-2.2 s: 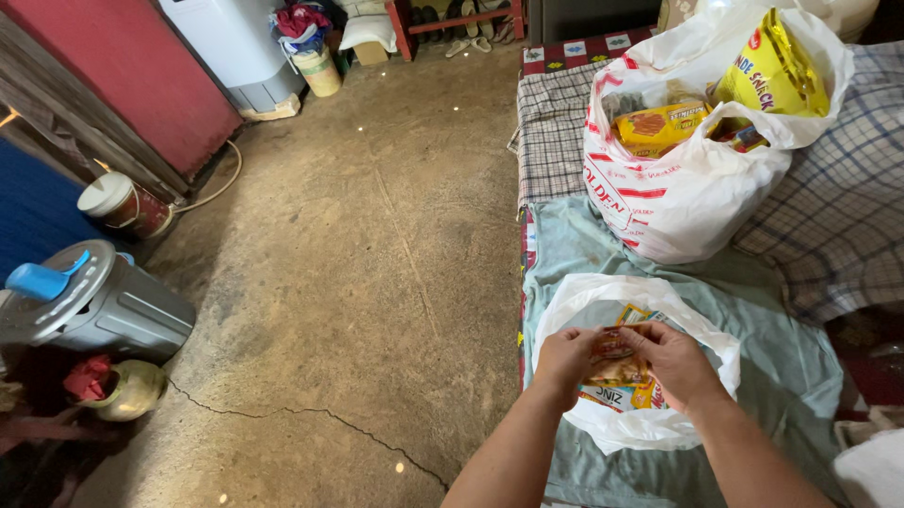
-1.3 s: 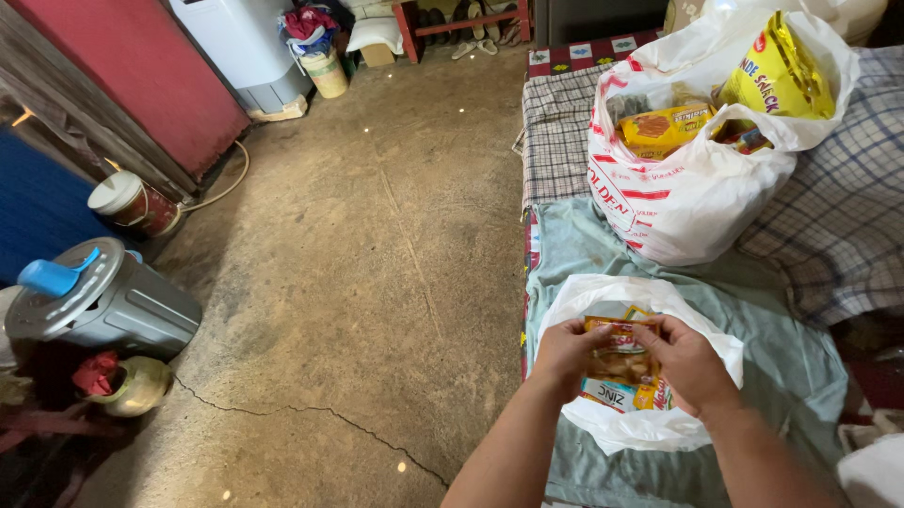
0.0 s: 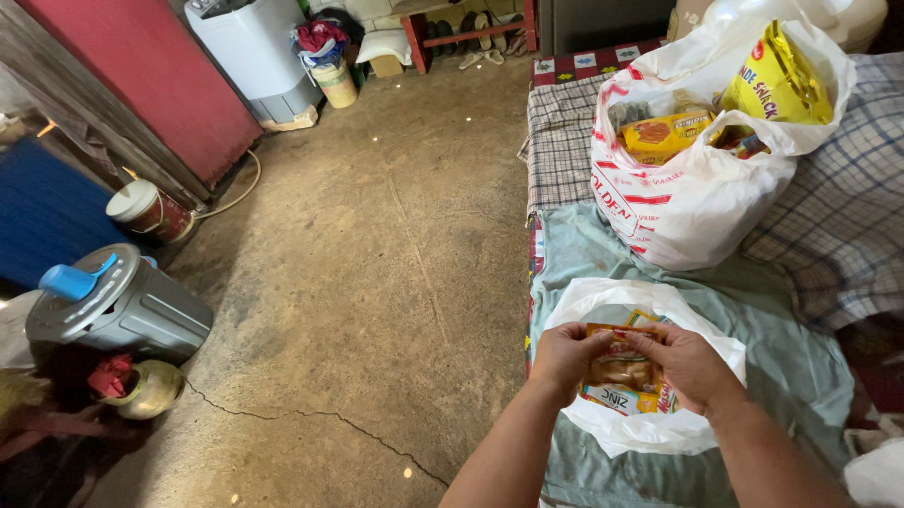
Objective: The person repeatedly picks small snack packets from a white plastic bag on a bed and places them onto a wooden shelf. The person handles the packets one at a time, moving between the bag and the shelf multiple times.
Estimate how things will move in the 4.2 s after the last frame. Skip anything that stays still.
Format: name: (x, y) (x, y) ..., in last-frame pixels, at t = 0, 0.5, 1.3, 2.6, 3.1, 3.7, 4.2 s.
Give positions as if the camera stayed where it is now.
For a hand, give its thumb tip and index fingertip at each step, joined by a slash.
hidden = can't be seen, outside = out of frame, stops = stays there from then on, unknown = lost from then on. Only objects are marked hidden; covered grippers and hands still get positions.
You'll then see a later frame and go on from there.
yellow Masako seasoning packet: (621, 354) (684, 309) (636, 336) outside outside outside outside
left hand: (609, 333)/(609, 337) (587, 310)/(591, 318) (622, 334)/(620, 339) outside outside outside outside
right hand: (638, 333)/(624, 334) (714, 294)/(698, 284) (648, 309)/(633, 311) outside outside outside outside

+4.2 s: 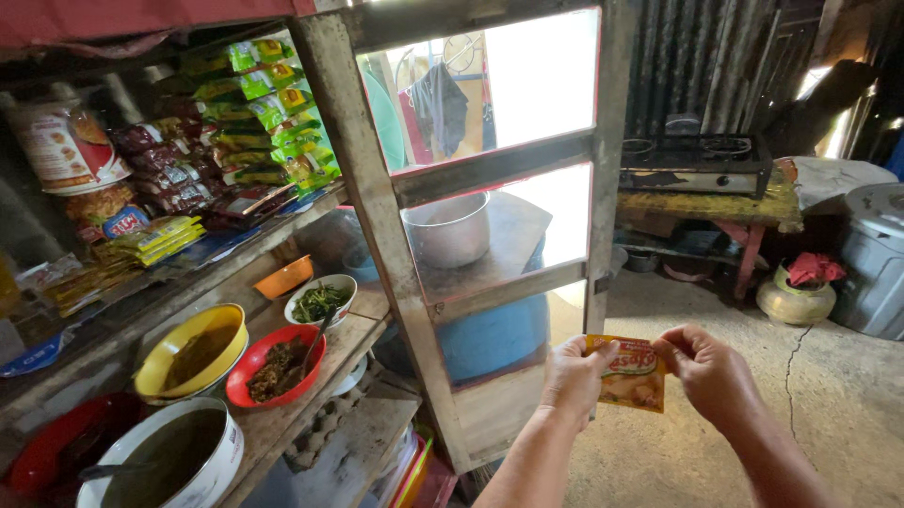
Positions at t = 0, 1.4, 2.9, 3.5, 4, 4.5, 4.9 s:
yellow Masako seasoning packet: (627, 373) (598, 372) (548, 393) (335, 266) (245, 251) (163, 237) (102, 227)
left hand: (615, 340)/(619, 345) (593, 378)/(582, 377) (546, 427)/(531, 407) (292, 294)/(297, 282) outside outside (13, 256)/(18, 255)
right hand: (661, 348)/(658, 344) (616, 393)/(616, 369) (572, 375)/(574, 361) (310, 310)/(287, 294) (64, 203)/(41, 195) (55, 263)/(59, 254) (55, 256)/(41, 251)

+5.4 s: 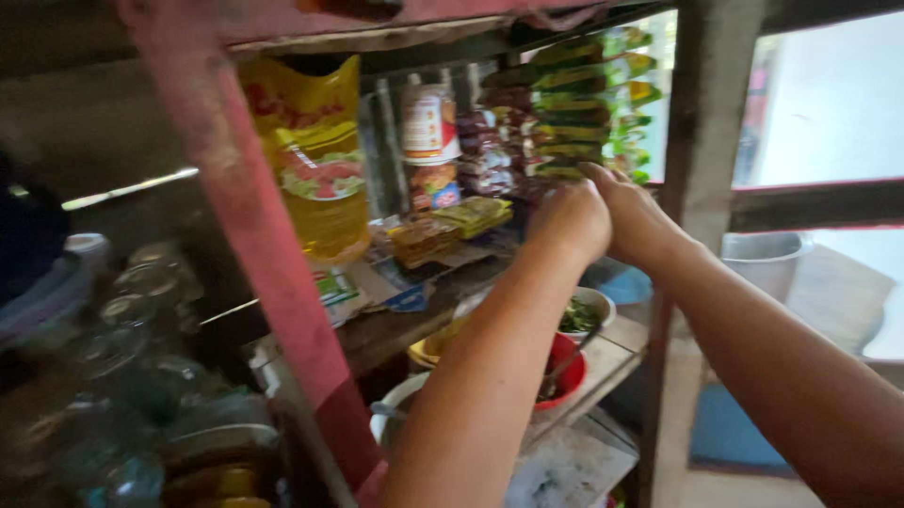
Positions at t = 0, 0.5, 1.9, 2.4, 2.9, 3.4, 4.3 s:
left hand: (591, 203)/(588, 194) outside unknown
right hand: (578, 224)/(578, 168) outside unknown

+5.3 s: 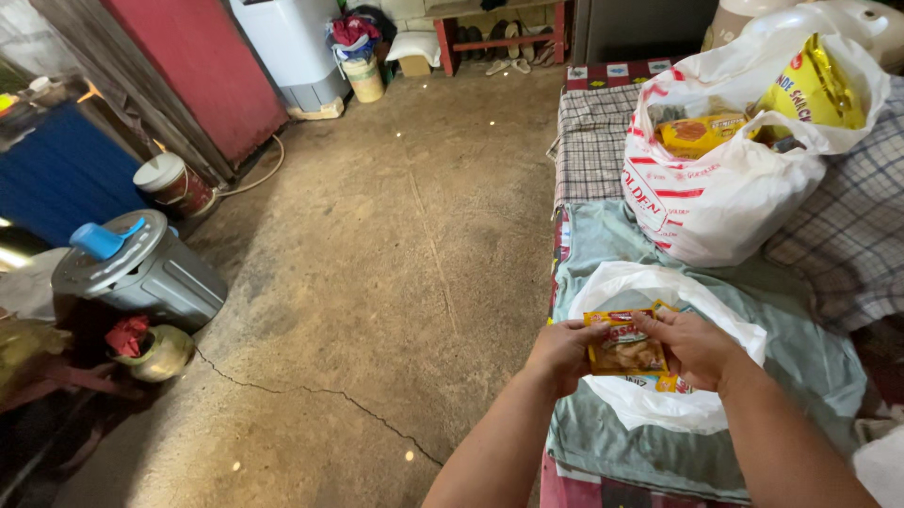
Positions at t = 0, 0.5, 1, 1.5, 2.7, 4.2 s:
yellow Masako seasoning packet: (623, 343) (617, 356) (611, 353) (607, 349) (604, 339) (501, 467)
left hand: (607, 323)/(614, 328) (592, 317)/(597, 327) (609, 335)/(612, 335) (593, 321)/(599, 329) (589, 334)/(592, 335) (463, 399)/(483, 396)
right hand: (638, 317)/(623, 327) (630, 322)/(612, 333) (623, 323)/(606, 332) (617, 327)/(602, 337) (612, 339)/(604, 343) (515, 374)/(509, 384)

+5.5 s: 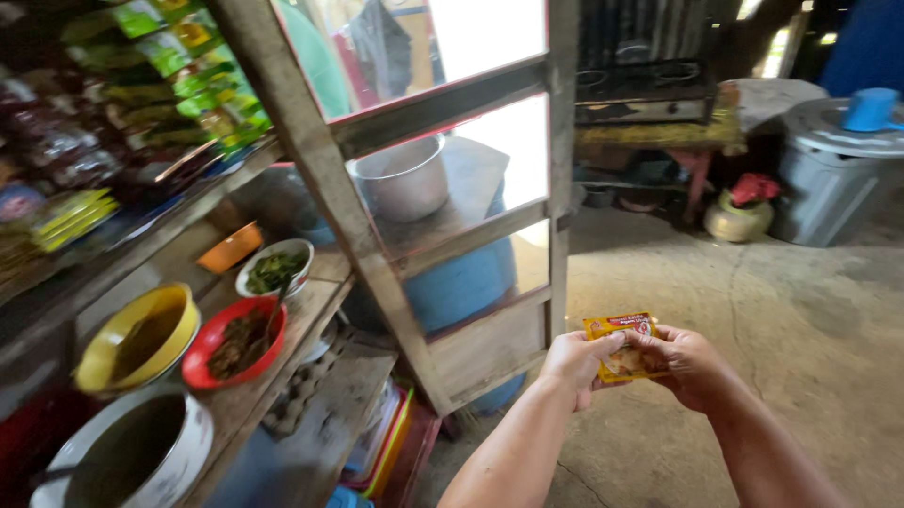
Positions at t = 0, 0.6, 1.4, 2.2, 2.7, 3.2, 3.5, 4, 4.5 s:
yellow Masako seasoning packet: (624, 347) (580, 344) (396, 344) (341, 315) (307, 320) (291, 315) (265, 296) (204, 269) outside
left hand: (622, 334)/(624, 336) (577, 351)/(575, 345) (387, 332)/(393, 331) (337, 309)/(347, 307) (299, 317)/(313, 316) (282, 309)/(293, 310) (254, 292)/(258, 288) (195, 259)/(199, 264) outside
right hand: (636, 329)/(625, 334) (593, 336)/(586, 338) (406, 325)/(405, 327) (352, 292)/(350, 299) (326, 308)/(328, 315) (290, 293)/(291, 301) (274, 263)/(273, 266) (250, 250)/(244, 245) (67, 168)/(59, 168)

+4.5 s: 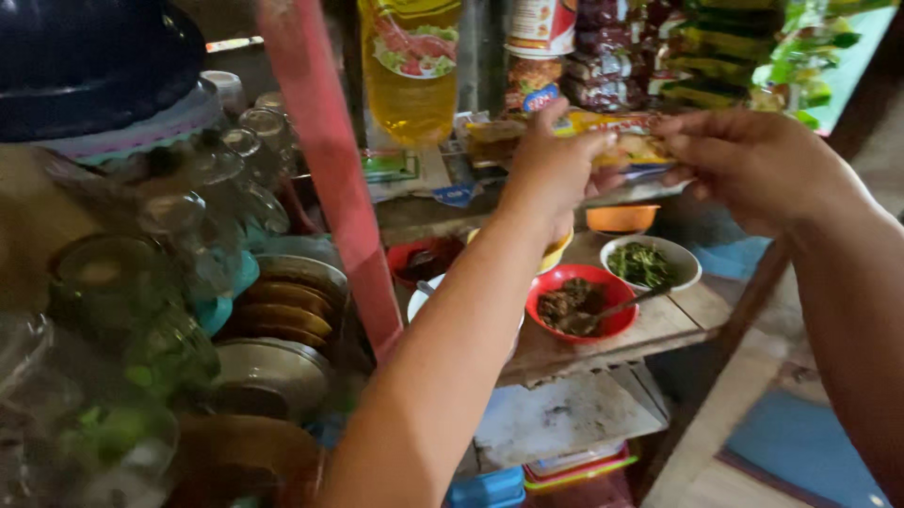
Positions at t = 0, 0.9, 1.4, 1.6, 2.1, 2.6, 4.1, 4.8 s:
yellow Masako seasoning packet: (621, 140) (492, 89) (501, 120) (503, 120) (494, 129) hidden hidden hidden
left hand: (609, 136)/(569, 99) (488, 83)/(485, 95) (485, 116)/(475, 120) (484, 117)/(477, 120) (684, 103)/(691, 100) outside unknown
right hand: (679, 141)/(661, 134) (509, 87)/(508, 86) (514, 123)/(504, 116) (525, 135)/(509, 125) (682, 172)/(693, 169) outside unknown

